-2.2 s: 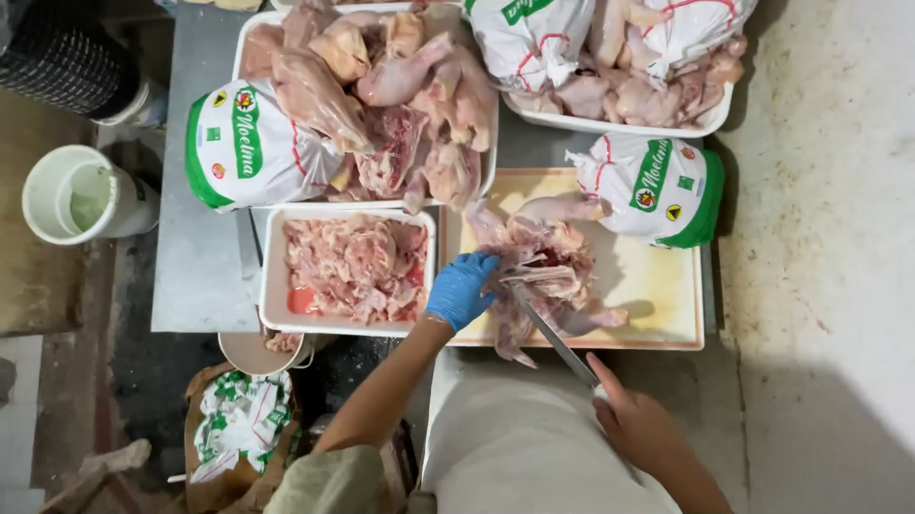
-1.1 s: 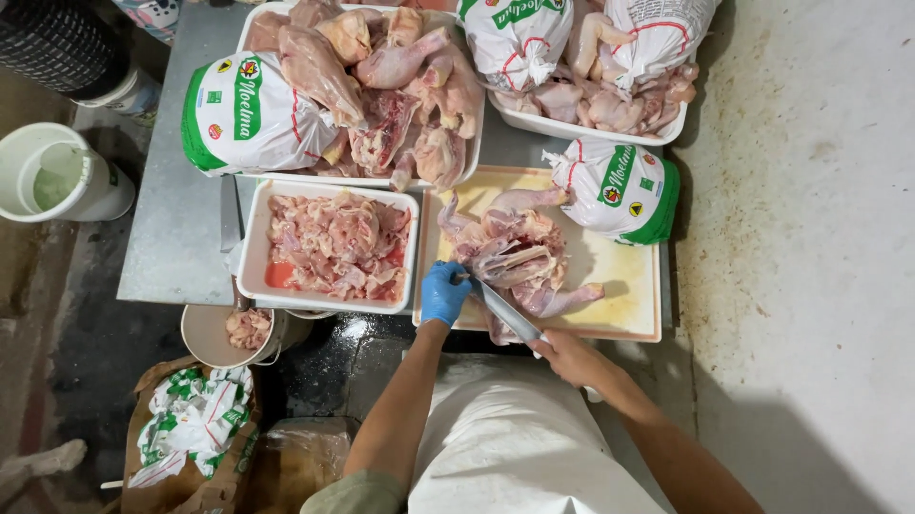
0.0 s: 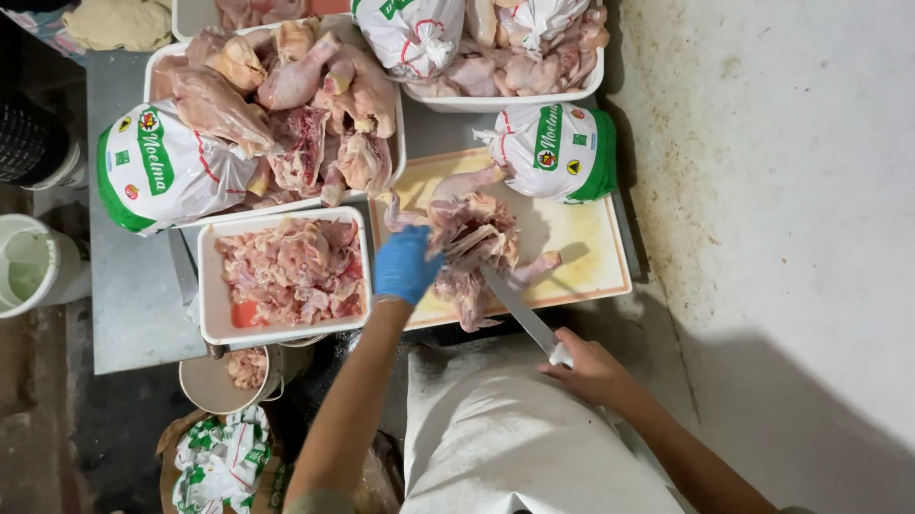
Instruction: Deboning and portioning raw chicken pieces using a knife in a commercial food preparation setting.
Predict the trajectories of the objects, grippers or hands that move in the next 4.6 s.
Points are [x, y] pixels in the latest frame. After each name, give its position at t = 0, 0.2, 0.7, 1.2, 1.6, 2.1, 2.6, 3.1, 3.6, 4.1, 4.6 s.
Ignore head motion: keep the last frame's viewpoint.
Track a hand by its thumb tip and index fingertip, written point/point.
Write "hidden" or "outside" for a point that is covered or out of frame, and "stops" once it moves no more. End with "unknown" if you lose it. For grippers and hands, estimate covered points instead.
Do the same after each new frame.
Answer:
white-handled knife: [533, 324] [541, 327] [516, 300] [614, 234] [562, 284] [544, 280] [538, 297] [542, 300] [521, 293] [524, 299] [512, 291]
raw chicken carcass: [472, 240] [474, 237] [493, 236] [487, 239] [477, 248] [480, 255] [479, 254] [489, 254] [493, 251] [496, 246] [502, 239]
left hand: [443, 258]/[432, 233] [459, 245]/[446, 245] [498, 231]/[462, 242] [461, 245]/[451, 236] [487, 235]/[477, 236] [478, 236]/[471, 236] [471, 235]/[468, 234] [479, 241]/[481, 231] [485, 239]/[483, 229] [490, 246]/[490, 240] [491, 243]/[494, 237]
right hand: [534, 368]/[554, 348] [545, 349]/[547, 351] [526, 322]/[517, 344] [609, 273]/[598, 270] [574, 317]/[572, 289] [564, 311]/[551, 273] [562, 314]/[546, 292] [563, 310]/[546, 294] [533, 316]/[521, 285] [541, 325]/[525, 296] [522, 318]/[510, 283]

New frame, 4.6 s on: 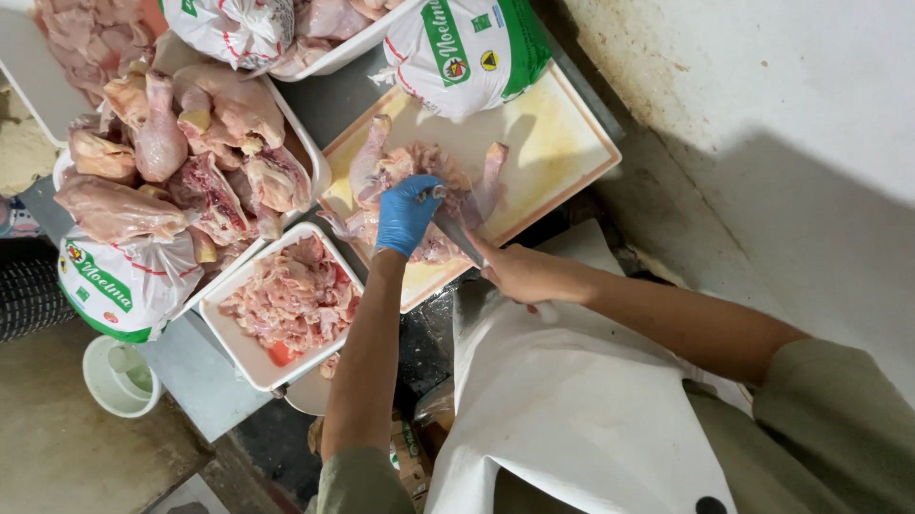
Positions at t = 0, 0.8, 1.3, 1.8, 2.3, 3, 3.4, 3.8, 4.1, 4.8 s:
white-handled knife: [469, 246] [493, 249] [455, 230] [449, 222] [493, 201] [469, 226] [472, 217] [437, 212] [448, 188] [431, 193]
raw chicken carcass: [426, 204] [395, 209] [406, 213] [390, 219] [390, 219] [409, 188] [402, 203] [414, 212] [412, 200] [433, 209]
left hand: [443, 192]/[442, 184] [393, 198]/[386, 168] [392, 228]/[388, 223] [398, 285]/[395, 276] [324, 299]/[290, 291] [407, 208]/[404, 215] [414, 227]/[407, 224] [420, 235]/[408, 227] [408, 223]/[394, 213] [433, 256]/[426, 248]
right hand: [489, 271]/[466, 236] [543, 272]/[514, 245] [497, 260]/[466, 224] [505, 255]/[475, 219] [535, 238]/[516, 196] [488, 243]/[499, 248] [514, 244]/[533, 233] [461, 229]/[465, 211] [489, 214]/[504, 196] [472, 219]/[478, 200]

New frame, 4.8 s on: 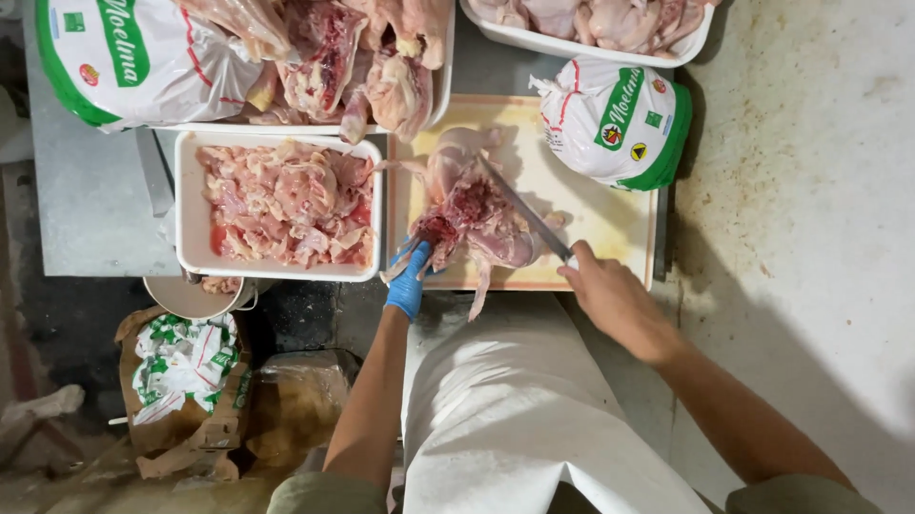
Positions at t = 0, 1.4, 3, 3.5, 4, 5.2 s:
white-handled knife: [540, 227] [580, 277] [573, 288] [600, 284] [511, 301] [560, 265]
raw chicken carcass: [465, 214] [500, 226] [555, 45] [517, 87] [493, 115] [493, 115]
chicken hindquarters with both legs: hidden hidden [552, 132] [552, 132] [505, 132] [524, 212]
left hand: [431, 252]/[427, 239] [435, 240]/[446, 204] outside unknown
right hand: [567, 276]/[574, 262] [606, 323]/[613, 328] [597, 327]/[603, 342] [603, 334]/[607, 320] [535, 339]/[532, 315] [587, 310]/[595, 305]

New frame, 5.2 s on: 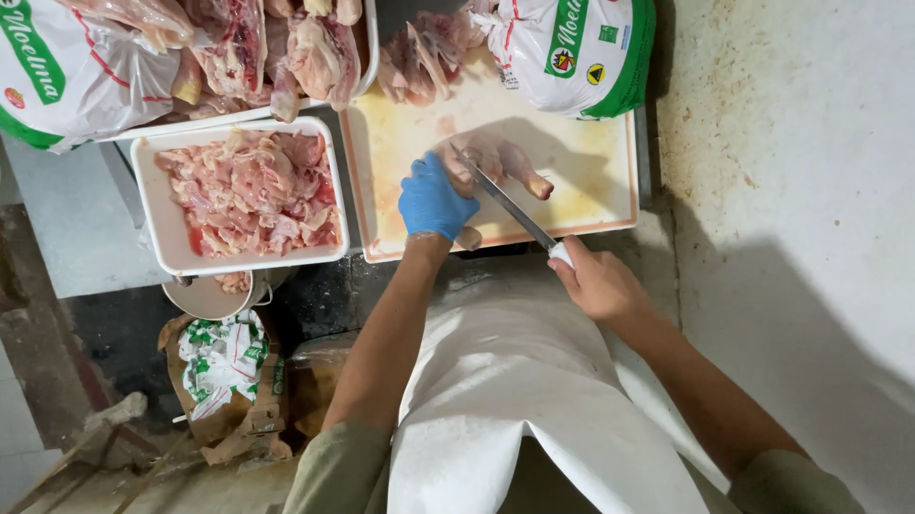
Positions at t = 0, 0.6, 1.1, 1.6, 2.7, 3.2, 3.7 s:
white-handled knife: [523, 218] [457, 168] [461, 170] [458, 178] [506, 202] [507, 217] [516, 229]
chicken hindquarters with both legs: [479, 168] [458, 141] [461, 154] [452, 149] [451, 153] [491, 138] [483, 155]
left hand: [471, 201]/[435, 164] [434, 171]/[416, 158] [432, 177]/[421, 152] [426, 167]/[415, 145] [374, 174]/[369, 138] [466, 94]/[482, 102] [503, 112]/[506, 89]
right hand: [554, 262]/[566, 254] [498, 210]/[506, 204] [489, 204]/[490, 166] [486, 211]/[491, 203] [528, 239]/[546, 235] [526, 255]/[541, 253] [537, 263]/[544, 264]

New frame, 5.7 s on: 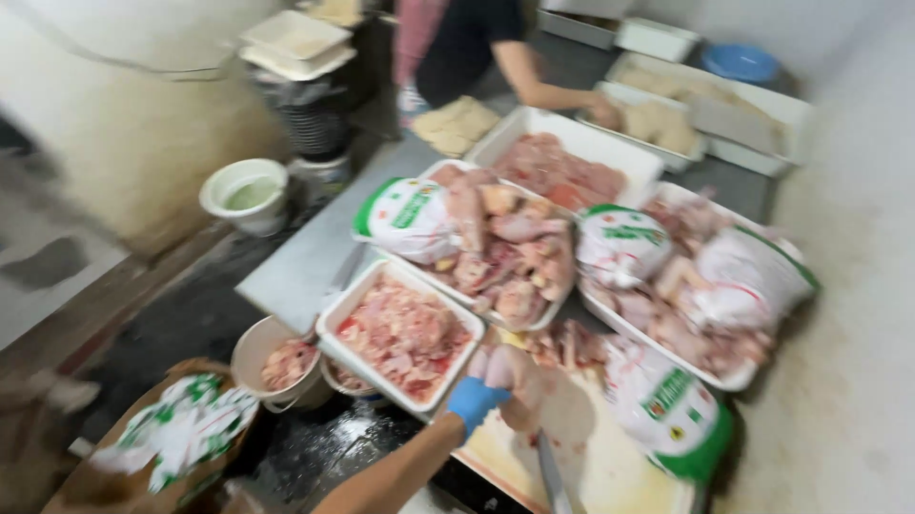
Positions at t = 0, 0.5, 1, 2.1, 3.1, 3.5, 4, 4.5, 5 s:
white-handled knife: hidden hidden outside [613, 445] [551, 450] [576, 451] outside outside [531, 471]
raw chicken carcass: [566, 347] [566, 347] [566, 347] [583, 354] [568, 367] [589, 383] stops
chicken hindquarters with both legs: [512, 385] [542, 203] [533, 216] [508, 247] stops
left hand: [508, 394]/[495, 380] [548, 234]/[535, 240] [541, 251]/[519, 229] [587, 339]/[574, 336] [589, 344]/[567, 344] [577, 362]/[565, 350] [534, 440]/[534, 397] [531, 431]/[524, 395] [544, 412]/[537, 390]

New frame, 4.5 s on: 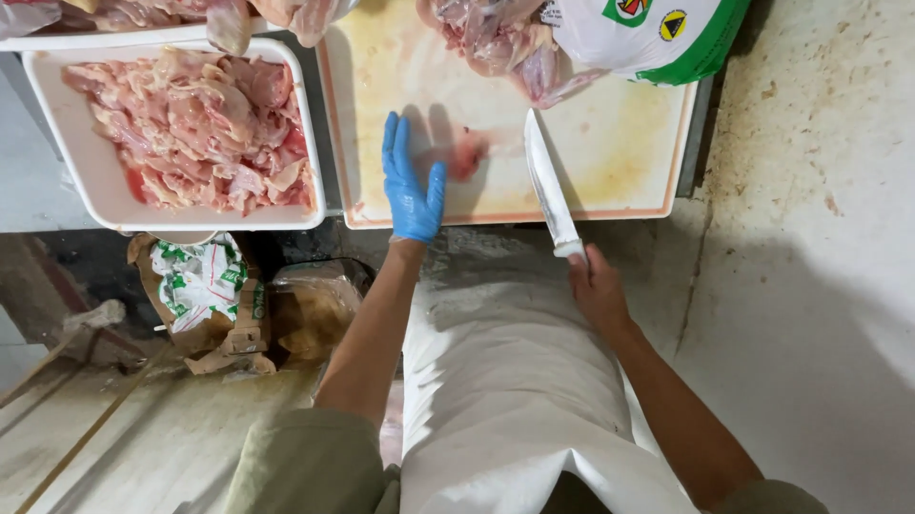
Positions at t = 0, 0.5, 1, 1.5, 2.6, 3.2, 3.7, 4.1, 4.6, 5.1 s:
white-handled knife: [555, 207] [475, 187] [357, 217] outside [675, 164] [557, 178] [517, 155] [512, 166] [535, 213] [568, 166]
raw chicken carcass: [497, 36] [497, 36] [497, 36] [497, 36] outside [506, 62] [509, 69] [509, 71] [503, 64] [527, 84]
raw chicken wing: hidden hidden hidden hidden hidden hidden hidden hidden [416, 83] [393, 71]
left hand: [444, 161]/[407, 118] [439, 145]/[418, 103] [276, 203]/[241, 168] outside outside [439, 121]/[433, 83] [426, 115]/[434, 105] [420, 105]/[429, 113] [405, 95]/[407, 38] [511, 119]/[490, 119]
right hand: [571, 257]/[573, 273] [495, 240]/[497, 248] [399, 274]/[415, 285] [30, 318]/outside [669, 247]/[658, 245] [597, 230]/[601, 213] [546, 208]/[561, 203] [529, 208]/[544, 206] [561, 259]/[576, 263] [576, 217]/[583, 234]

